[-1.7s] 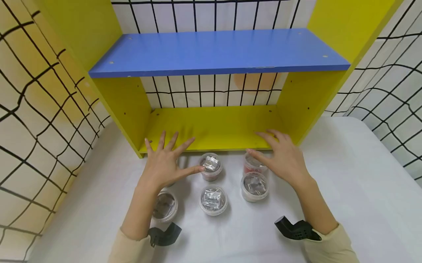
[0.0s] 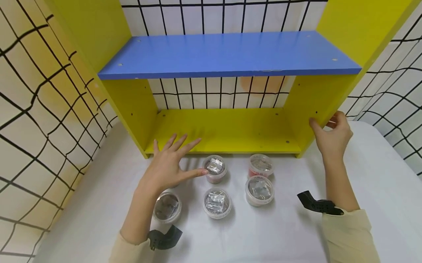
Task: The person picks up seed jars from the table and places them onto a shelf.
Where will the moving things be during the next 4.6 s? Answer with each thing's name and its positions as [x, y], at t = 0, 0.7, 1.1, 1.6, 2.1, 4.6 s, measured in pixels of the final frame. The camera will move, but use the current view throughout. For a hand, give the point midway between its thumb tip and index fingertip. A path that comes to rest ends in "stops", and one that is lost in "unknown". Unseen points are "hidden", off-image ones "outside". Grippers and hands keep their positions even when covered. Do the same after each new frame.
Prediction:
seed jar with yellow label: [167, 207] [167, 207] [167, 207] [169, 206] [170, 206] [134, 55]
left hand: [206, 155] [202, 172] [192, 195] [182, 206] [181, 207] [150, 43]

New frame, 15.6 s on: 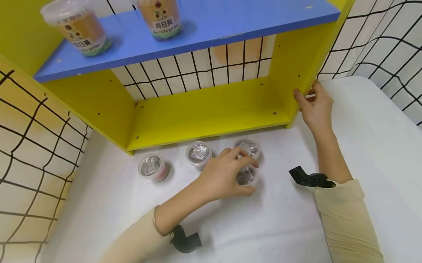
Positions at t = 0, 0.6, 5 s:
seed jar with yellow label: [245, 176] [230, 150] outside
left hand: [257, 177] [244, 154] [230, 12]

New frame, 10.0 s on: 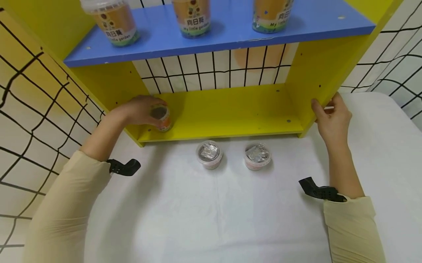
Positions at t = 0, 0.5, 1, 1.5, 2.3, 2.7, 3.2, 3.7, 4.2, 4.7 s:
seed jar with pink label: [210, 154] [210, 154] [210, 154] [210, 154] [212, 154] [212, 154] [215, 146] [212, 125] [209, 111] [210, 113]
left hand: [168, 116] [170, 115] [190, 123] [204, 135] [224, 156] [224, 155] [228, 148] [222, 126] [220, 110] [220, 112]

